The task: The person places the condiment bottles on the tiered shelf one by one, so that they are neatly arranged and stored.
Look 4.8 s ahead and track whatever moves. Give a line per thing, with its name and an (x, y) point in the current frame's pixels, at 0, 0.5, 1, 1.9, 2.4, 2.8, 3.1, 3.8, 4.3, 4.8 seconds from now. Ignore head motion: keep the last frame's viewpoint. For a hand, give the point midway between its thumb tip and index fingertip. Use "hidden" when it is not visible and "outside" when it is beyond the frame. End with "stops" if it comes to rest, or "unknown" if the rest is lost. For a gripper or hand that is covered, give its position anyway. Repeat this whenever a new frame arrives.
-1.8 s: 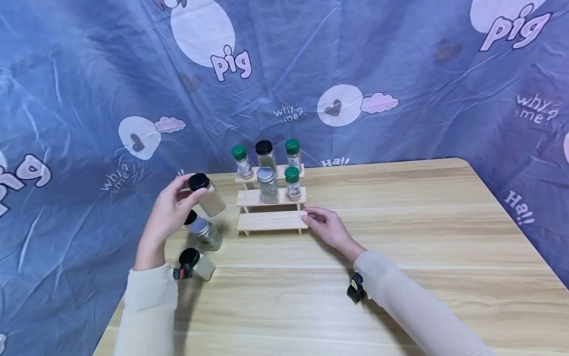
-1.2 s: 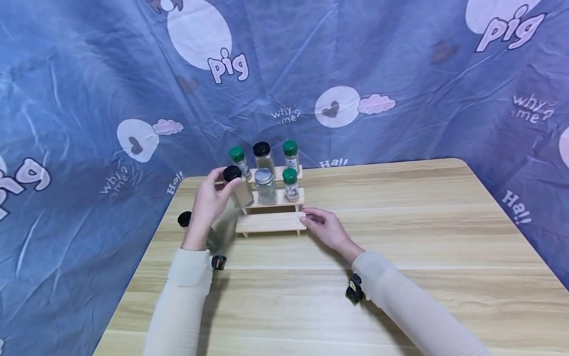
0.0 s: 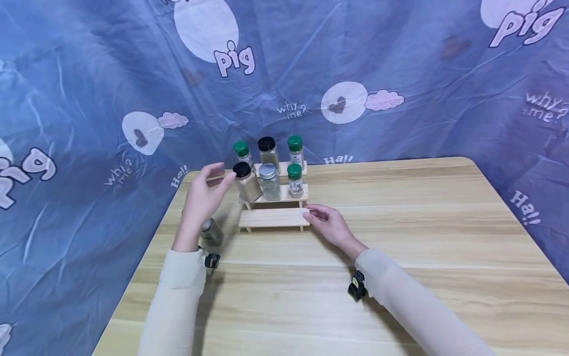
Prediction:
black-capped jar of white seasoning: (193, 217) (193, 217) (193, 217) (188, 217) (180, 204) (193, 194) (223, 195) (282, 203) (293, 206) (293, 206)
left hand: (231, 169) (188, 185) (187, 209) (192, 211) (178, 193) (192, 183) (223, 185) (287, 193) (299, 196) (297, 194)

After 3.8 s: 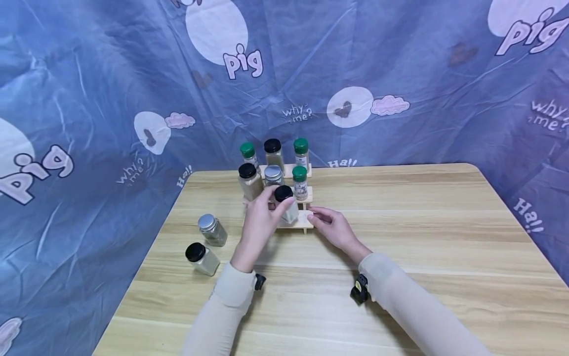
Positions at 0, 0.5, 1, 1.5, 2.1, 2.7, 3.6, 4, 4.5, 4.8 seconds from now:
black-capped jar of pale powder: (204, 259) (204, 259) (204, 259) (204, 259) (204, 259) (205, 259) (240, 224) (263, 208) (275, 208) (275, 208)
left hand: (293, 195) (304, 198) (302, 196) (254, 183) (205, 224) (205, 252) (243, 215) (270, 201) (281, 200) (281, 200)

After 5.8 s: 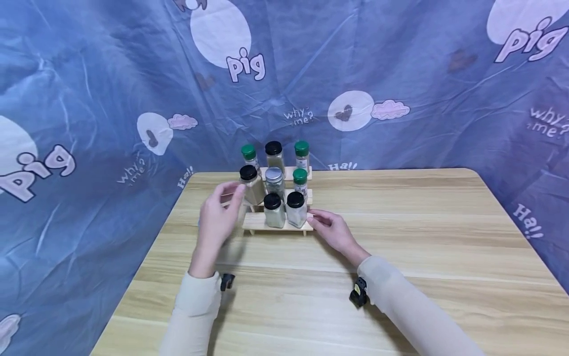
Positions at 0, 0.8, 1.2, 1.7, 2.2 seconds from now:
left hand: (244, 185) (195, 203) (206, 217) (213, 224) (219, 223)

